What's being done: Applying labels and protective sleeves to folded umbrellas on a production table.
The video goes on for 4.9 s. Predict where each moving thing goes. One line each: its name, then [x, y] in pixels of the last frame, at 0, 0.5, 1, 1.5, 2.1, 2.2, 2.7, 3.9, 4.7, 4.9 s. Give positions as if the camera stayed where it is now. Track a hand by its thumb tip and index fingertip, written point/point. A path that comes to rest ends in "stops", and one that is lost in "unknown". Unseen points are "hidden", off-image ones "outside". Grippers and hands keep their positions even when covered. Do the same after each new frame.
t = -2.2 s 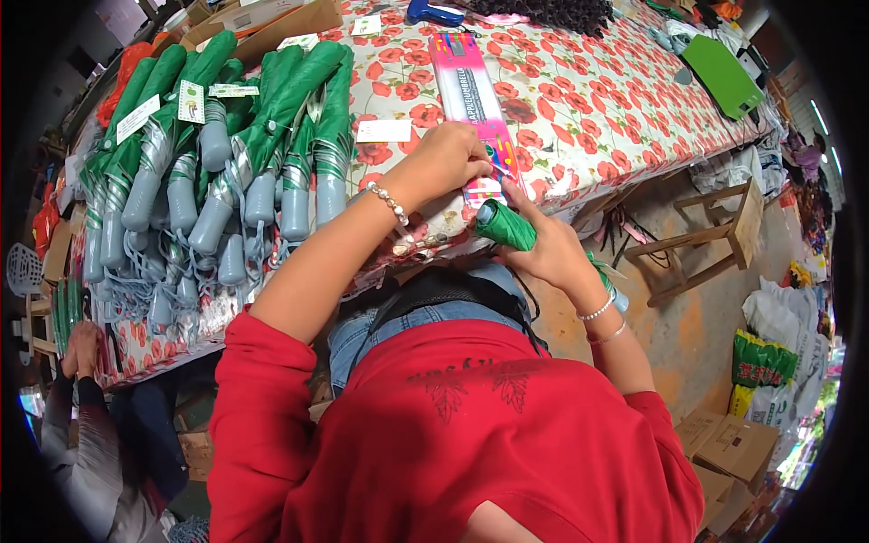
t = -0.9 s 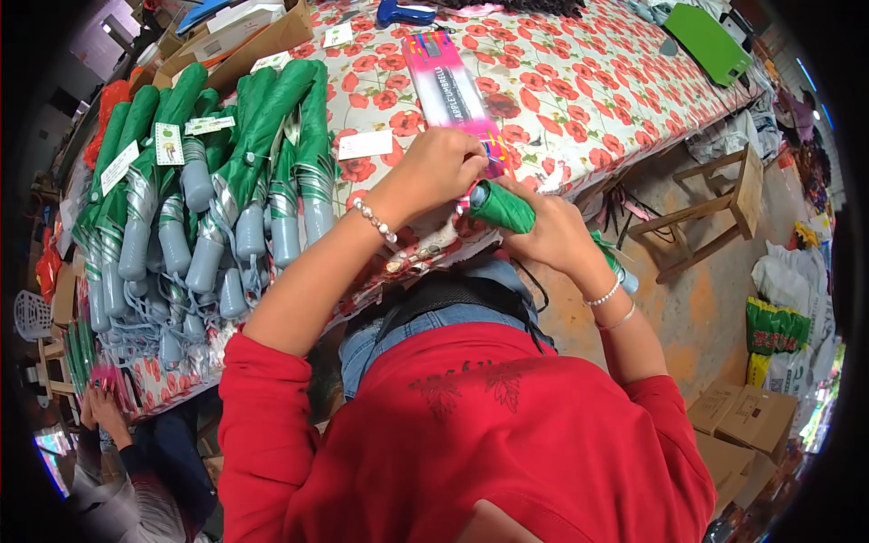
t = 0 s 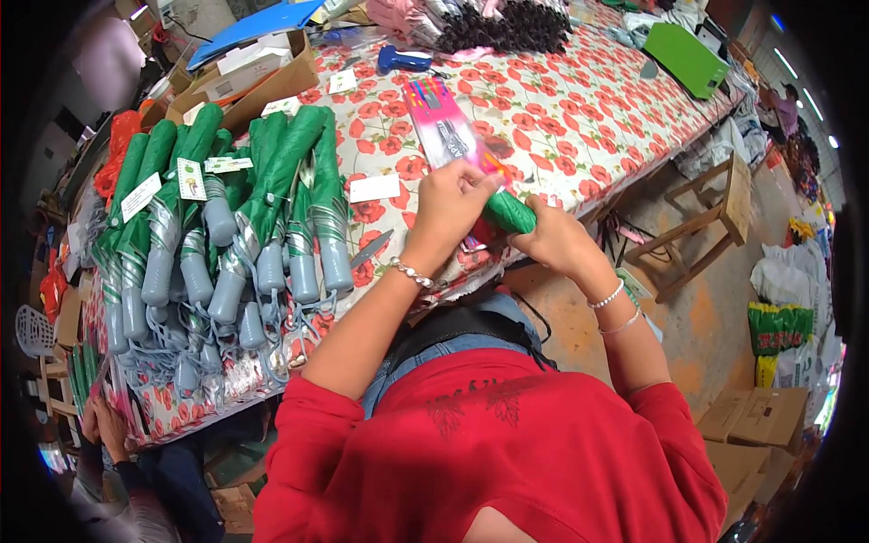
green folded umbrella with grey handle: [535, 228] [484, 143] [415, 107] [273, 121] [289, 147] [331, 159] [327, 112] [555, 266] [532, 268] [534, 262]
clear and pink plastic sleeve: [451, 143] [422, 106] [262, 79] [164, 137] [150, 149] [145, 141] [179, 130] [484, 146] [480, 156] [481, 148]
left hand: [489, 183]/[476, 184] [415, 92]/[428, 102] [263, 89]/[292, 76] [177, 115]/[187, 96] [180, 107]/[187, 87] [181, 102]/[194, 78] [170, 111]/[182, 83] [455, 213]/[444, 215] [470, 226]/[460, 228] [476, 224]/[467, 229]
right hand: [524, 240]/[531, 218] [467, 157]/[480, 123] [329, 91]/[341, 92] [261, 141]/[265, 95] [238, 182]/[269, 171] [250, 189]/[284, 186] [312, 166]/[330, 140] [543, 282]/[540, 264] [518, 280]/[502, 235] [511, 273]/[504, 237]

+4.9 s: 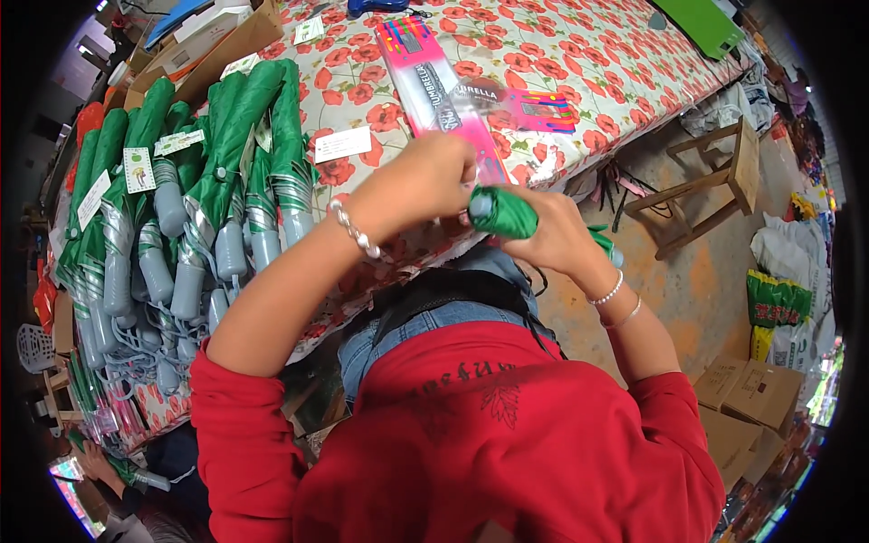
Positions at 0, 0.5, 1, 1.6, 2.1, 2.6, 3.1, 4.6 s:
green folded umbrella with grey handle: [532, 224] [538, 210] [538, 213] [520, 185] [485, 175] [320, 149] [291, 159] [261, 137]
clear and pink plastic sleeve: [468, 92] [468, 92] [480, 83] [459, 67] [409, 98] [132, 97] [140, 113] [150, 133]
left hand: [464, 181]/[454, 186] [464, 184]/[465, 182] [477, 173]/[473, 171] [466, 139]/[458, 123] [463, 140]/[464, 125] [207, 94]/[263, 77] [193, 68]/[222, 52] [196, 98]/[211, 97]
right hand: [505, 237]/[497, 194] [513, 224]/[518, 202] [511, 218]/[523, 195] [494, 195]/[505, 162] [458, 183]/[461, 127] [495, 259]/[453, 220] [488, 248]/[449, 194] [333, 180]/[309, 140]

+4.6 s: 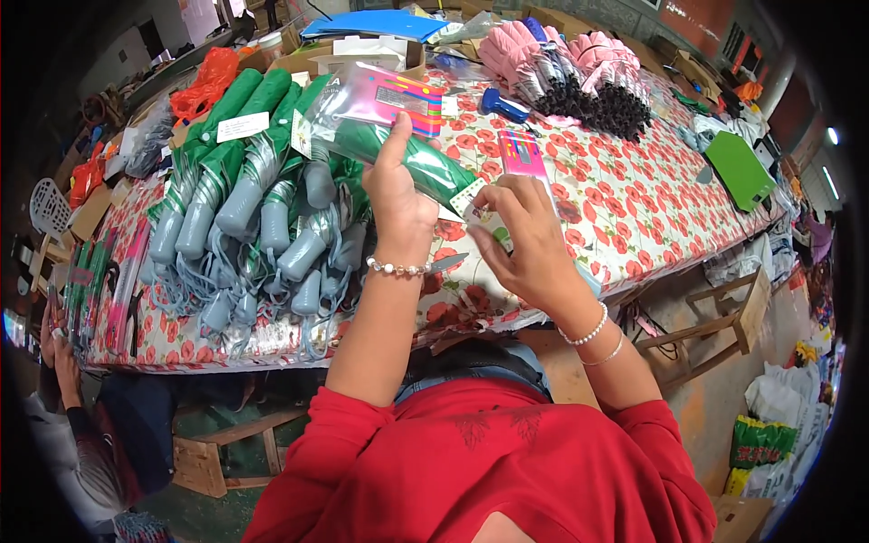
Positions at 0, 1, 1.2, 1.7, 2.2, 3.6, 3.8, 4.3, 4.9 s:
green folded umbrella with grey handle: [441, 176] [147, 210] [145, 223] [129, 208] [164, 252] [199, 125] [225, 143] [146, 169] [104, 286]
clear and pink plastic sleeve: [346, 115] [59, 248] [74, 266] [65, 203] [73, 230] [163, 102] [204, 128] [134, 166] [100, 277]
left hand: [402, 118]/[404, 124] [127, 188]/[141, 170] [132, 197]/[138, 184] [143, 226]/[164, 163] [61, 208]/[70, 188] [287, 159]/[277, 122] [149, 156]/[186, 118] [144, 150]/[173, 123] [137, 339]/[100, 310]
right hand: [480, 230]/[482, 197] [206, 221]/[180, 154] [249, 224]/[193, 156] [288, 280]/[285, 187] [329, 263]/[292, 173] [341, 260]/[351, 148] [360, 273]/[368, 165] [283, 253]/[233, 216] [341, 243]/[298, 221]

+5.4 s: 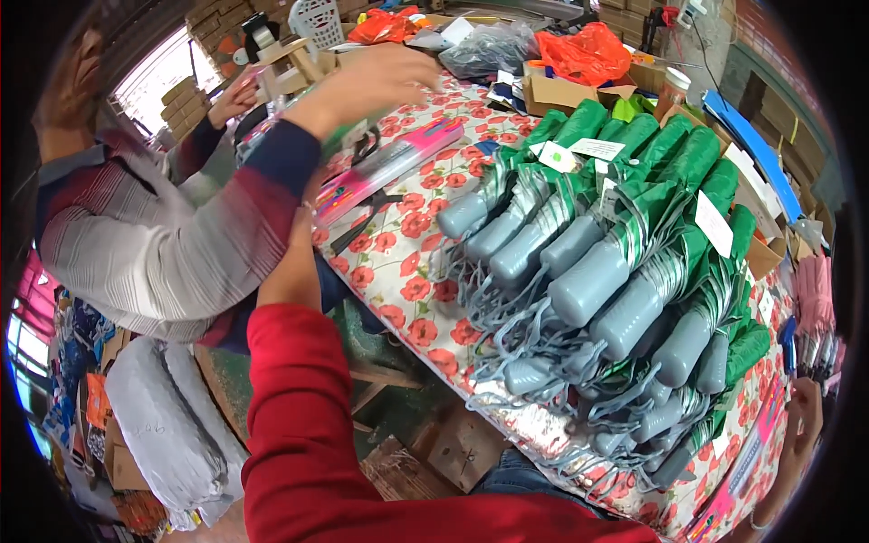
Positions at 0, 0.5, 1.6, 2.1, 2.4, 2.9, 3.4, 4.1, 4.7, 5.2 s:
green folded umbrella with grey handle: [684, 371] [684, 371] hidden hidden hidden hidden outside outside outside outside
left hand: [404, 135]/[411, 115] [343, 337]/[347, 315] unknown
right hand: [787, 402]/[786, 387] [777, 438]/[783, 417] unknown

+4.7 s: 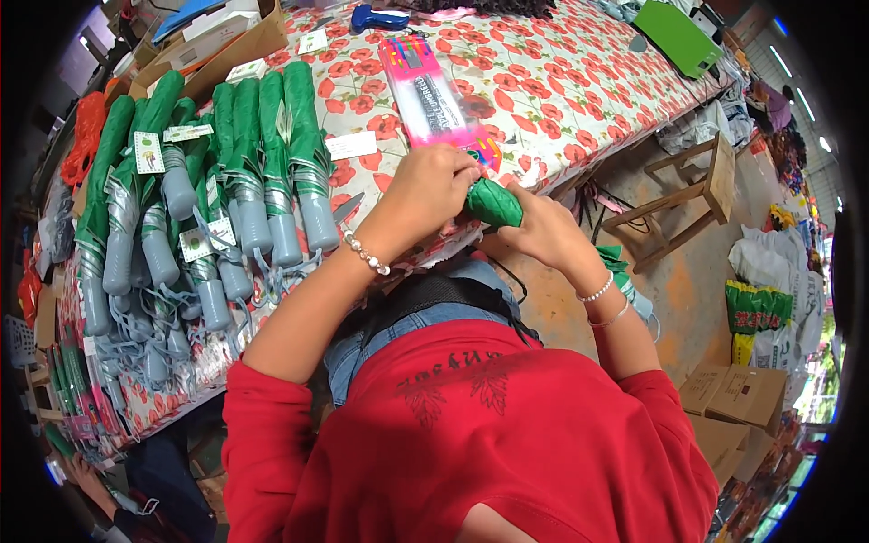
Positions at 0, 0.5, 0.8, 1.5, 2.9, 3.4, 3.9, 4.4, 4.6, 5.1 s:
green folded umbrella with grey handle: [530, 224] [520, 208] [502, 172] [490, 167] [274, 208] [259, 176] [273, 194] [328, 149] [328, 133] [284, 200]
clear and pink plastic sleeve: [434, 106] [436, 97] [450, 64] [393, 63] [189, 90] [119, 109] [136, 125] [179, 19] outside [152, 103]
left hand: [469, 174]/[470, 172] [464, 146]/[443, 125] [452, 107]/[439, 96] [422, 109]/[428, 101] [171, 123]/[160, 98] [122, 149]/[139, 126] [131, 147]/[139, 138] [217, 196]/[256, 157] [302, 284]/[302, 247] [252, 176]/[231, 129]
right hand: [509, 232]/[515, 197] [495, 213]/[504, 178] [475, 179]/[488, 140] [451, 168]/[447, 126] [273, 179]/[239, 166] [371, 228]/[315, 171] [359, 232]/[327, 184] [372, 226]/[378, 215] [370, 184]/[356, 184] [370, 256]/[323, 256]

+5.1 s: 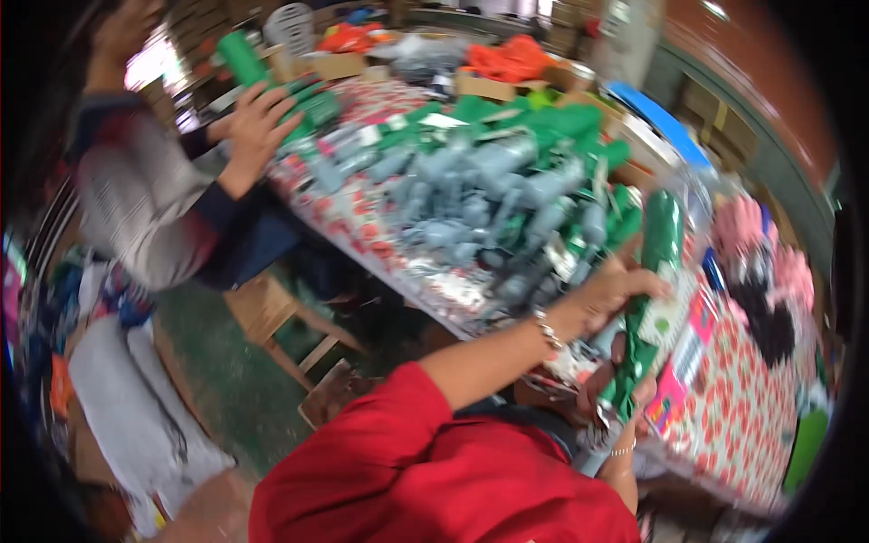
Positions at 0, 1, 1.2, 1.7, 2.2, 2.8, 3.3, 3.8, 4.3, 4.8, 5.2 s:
green folded umbrella with grey handle: [646, 319] [629, 337] [627, 334] [623, 338] [619, 344] [632, 337] [601, 349] [612, 334] [623, 300] [621, 286] [626, 270]
clear and pink plastic sleeve: [676, 204] [660, 239] [653, 246] [650, 252] [665, 268] [663, 265] [603, 276] [580, 224] [617, 221] [572, 180] [616, 226]
left hand: [657, 295]/[665, 259] [657, 329]/[657, 287] [653, 331]/[654, 295] [639, 312]/[653, 303] [638, 242]/[657, 261] [648, 362]/[660, 319] [593, 389]/[615, 345] [617, 266]/[616, 241] [624, 253]/[638, 218] [584, 134]/[586, 139] [646, 248]/[640, 227]
right hand: [636, 387]/[616, 358] [631, 369]/[653, 336] [625, 371]/[650, 336] [621, 367]/[639, 333] [609, 376]/[630, 344] [620, 379]/[648, 355] [588, 400]/[620, 376] [609, 411]/[641, 368] [600, 418]/[647, 361] [619, 422]/[658, 374] [630, 397]/[669, 330]

